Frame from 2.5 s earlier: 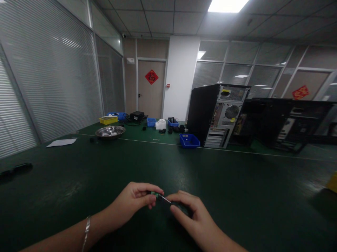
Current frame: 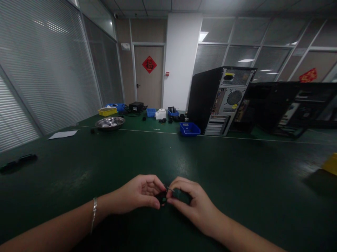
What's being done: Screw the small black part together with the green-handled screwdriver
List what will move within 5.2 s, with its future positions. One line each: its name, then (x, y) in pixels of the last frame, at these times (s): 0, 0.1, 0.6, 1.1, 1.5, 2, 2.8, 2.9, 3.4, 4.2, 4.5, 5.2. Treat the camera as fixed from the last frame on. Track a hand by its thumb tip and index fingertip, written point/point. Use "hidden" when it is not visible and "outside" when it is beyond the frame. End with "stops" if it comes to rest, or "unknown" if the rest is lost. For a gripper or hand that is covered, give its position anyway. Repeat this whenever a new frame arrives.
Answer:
green-handled screwdriver: (178, 194) (178, 194) (178, 197) (179, 198) (183, 186) (183, 187) (176, 183) (176, 183) (175, 186) stops
small black plastic part: (161, 197) (161, 197) (161, 199) (159, 183) (126, 146) (112, 144) (158, 175) (159, 176) (159, 179) stops
tiny green circuit board: (164, 200) (164, 200) (164, 201) (159, 183) hidden hidden (156, 173) (157, 174) (157, 178) stops
left hand: (161, 211)/(166, 192) (161, 213)/(167, 194) (163, 209)/(167, 193) (161, 185)/(164, 178) (125, 146)/(129, 142) (109, 142)/(113, 139) (158, 177)/(163, 172) (158, 178)/(164, 173) (158, 182)/(164, 175) stops
right hand: (167, 199)/(167, 201) (167, 200)/(167, 202) (170, 200)/(167, 202) (177, 198)/(161, 183) (177, 187)/(167, 183) (178, 188)/(169, 186) (172, 186)/(164, 177) (173, 186)/(164, 177) (172, 188)/(164, 179) stops

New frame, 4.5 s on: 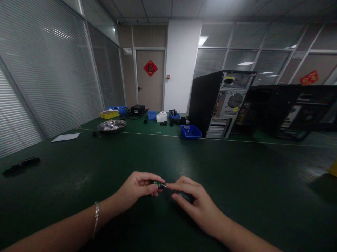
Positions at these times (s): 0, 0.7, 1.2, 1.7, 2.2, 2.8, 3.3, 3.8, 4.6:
green-handled screwdriver: (177, 193) (177, 193) (178, 193) (178, 193) (178, 190) (179, 188) (179, 190) (181, 187) (181, 187)
small black plastic part: (160, 185) (160, 185) (160, 185) (159, 180) (155, 174) (161, 179) (161, 182) (159, 181) (157, 197)
tiny green circuit board: (158, 184) (158, 184) (159, 184) (159, 182) (160, 181) (161, 179) (160, 182) (163, 193) (169, 217)
left hand: (160, 188)/(164, 182) (160, 187)/(165, 182) (160, 185)/(165, 182) (161, 183)/(161, 174) (155, 170)/(157, 163) (160, 182)/(167, 176) (162, 184)/(168, 179) (160, 178)/(160, 179) (164, 202)/(167, 204)
right hand: (173, 195)/(164, 185) (173, 195)/(164, 183) (173, 197)/(164, 185) (173, 195)/(164, 186) (175, 192)/(166, 183) (175, 189)/(166, 181) (174, 192)/(166, 183) (176, 188)/(169, 180) (177, 187)/(169, 180)

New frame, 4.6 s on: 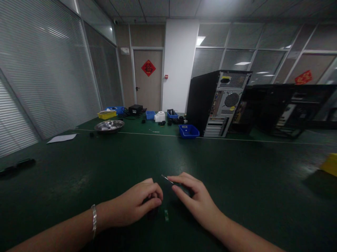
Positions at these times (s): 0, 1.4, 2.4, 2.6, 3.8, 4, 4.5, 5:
green-handled screwdriver: (178, 185) (179, 199) (176, 205) (178, 197) (177, 196) (178, 189) (176, 188) (175, 189)
small black plastic part: (154, 196) (162, 201) (163, 188) (140, 158) (147, 165) (156, 176) (156, 176) (157, 180)
tiny green circuit board: (166, 216) (166, 203) hidden hidden hidden hidden (155, 175) (155, 178)
left hand: (162, 201)/(164, 203) (169, 225)/(169, 197) (167, 197)/(168, 185) (141, 158)/(144, 152) (148, 162)/(151, 160) (155, 175)/(159, 172) (157, 179)/(160, 173) (158, 184)/(161, 176)
right hand: (174, 186)/(166, 179) (165, 210)/(168, 201) (164, 213)/(159, 195) (168, 203)/(163, 185) (169, 199)/(164, 196) (169, 194)/(166, 190) (171, 191)/(164, 180) (170, 191)/(162, 180)

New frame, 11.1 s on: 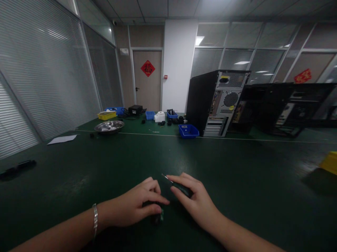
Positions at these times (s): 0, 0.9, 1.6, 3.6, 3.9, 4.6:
green-handled screwdriver: (177, 185) (172, 209) (177, 190) (176, 190) (177, 191) (177, 186)
small black plastic part: (151, 202) (159, 184) (163, 194) (112, 149) (112, 149) (154, 174)
tiny green circuit board: (162, 216) (163, 219) (169, 192) hidden hidden (154, 174)
left hand: (163, 213)/(173, 209) (158, 189)/(165, 180) (164, 194)/(169, 190) (110, 146)/(113, 144) (110, 144)/(113, 143) (154, 176)/(159, 173)
right hand: (173, 188)/(165, 178) (167, 225)/(165, 217) (173, 195)/(169, 195) (170, 197)/(168, 196) (170, 196)/(168, 196) (172, 190)/(167, 179)

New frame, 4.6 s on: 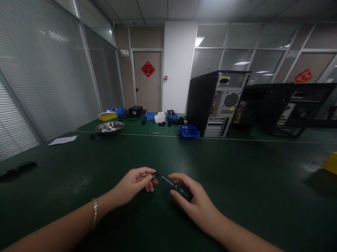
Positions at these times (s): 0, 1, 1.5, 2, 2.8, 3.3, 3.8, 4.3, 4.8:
small black plastic part: (155, 175) (158, 181) (158, 182) (158, 183) (158, 184) (158, 184) (157, 181) (156, 178) (152, 170)
tiny green circuit board: (154, 176) (156, 181) (156, 181) (157, 181) (156, 182) (157, 184) (157, 182) stops
left hand: (154, 177)/(159, 174) (158, 186)/(165, 179) (158, 186)/(163, 180) (158, 187)/(164, 180) (157, 185)/(162, 180) (159, 186)/(163, 180) (158, 184)/(162, 177) (157, 180)/(156, 173) (154, 176)/(156, 168)
right hand: (172, 192)/(167, 180) (171, 194)/(161, 181) (171, 193)/(161, 180) (171, 194)/(161, 180) (171, 196)/(160, 181) (171, 197)/(160, 182) (171, 196)/(161, 181) stops

